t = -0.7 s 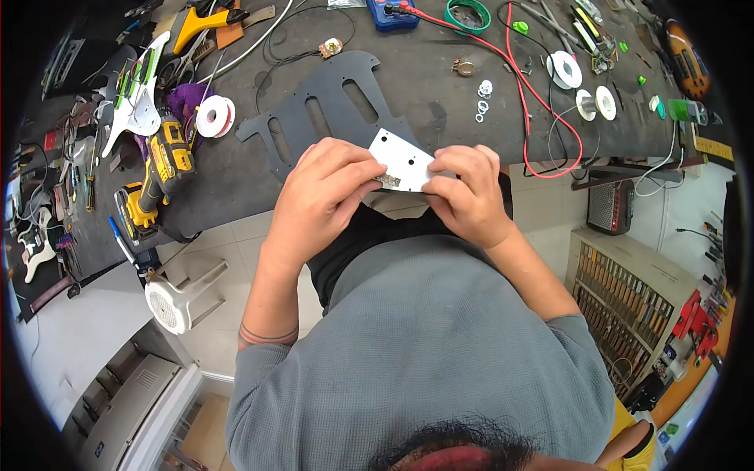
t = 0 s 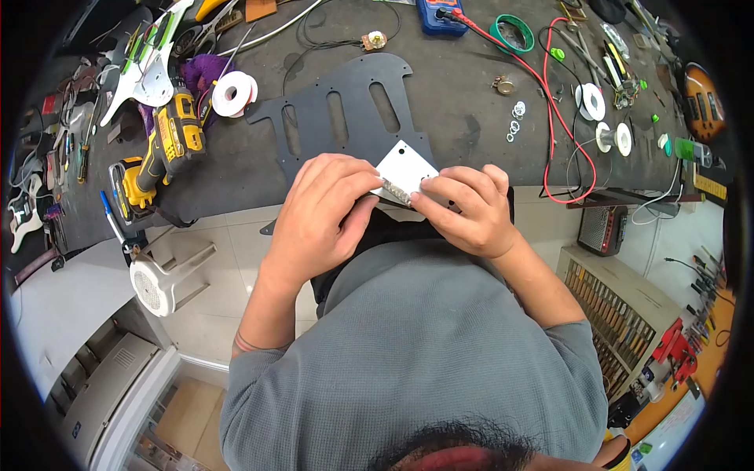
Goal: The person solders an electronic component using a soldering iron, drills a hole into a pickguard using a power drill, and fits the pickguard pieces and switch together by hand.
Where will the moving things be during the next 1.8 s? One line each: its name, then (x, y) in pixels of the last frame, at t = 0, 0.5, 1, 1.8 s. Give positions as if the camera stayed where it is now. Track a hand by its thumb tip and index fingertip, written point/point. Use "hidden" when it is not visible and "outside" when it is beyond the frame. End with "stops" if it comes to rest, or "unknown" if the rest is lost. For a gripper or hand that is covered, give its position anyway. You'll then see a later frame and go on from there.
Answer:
black guitar pickguard with silver shielding: (357, 139) (352, 147) (346, 147) (434, 296)
small metal selector switch: (396, 192) (386, 193) (381, 186) hidden
left hand: (370, 202)/(376, 180) (363, 215)/(359, 202) (352, 205)/(360, 194) (433, 254)/(439, 219)
right hand: (423, 208)/(417, 200) (426, 211)/(407, 201) (428, 213)/(411, 196) (465, 237)/(456, 211)

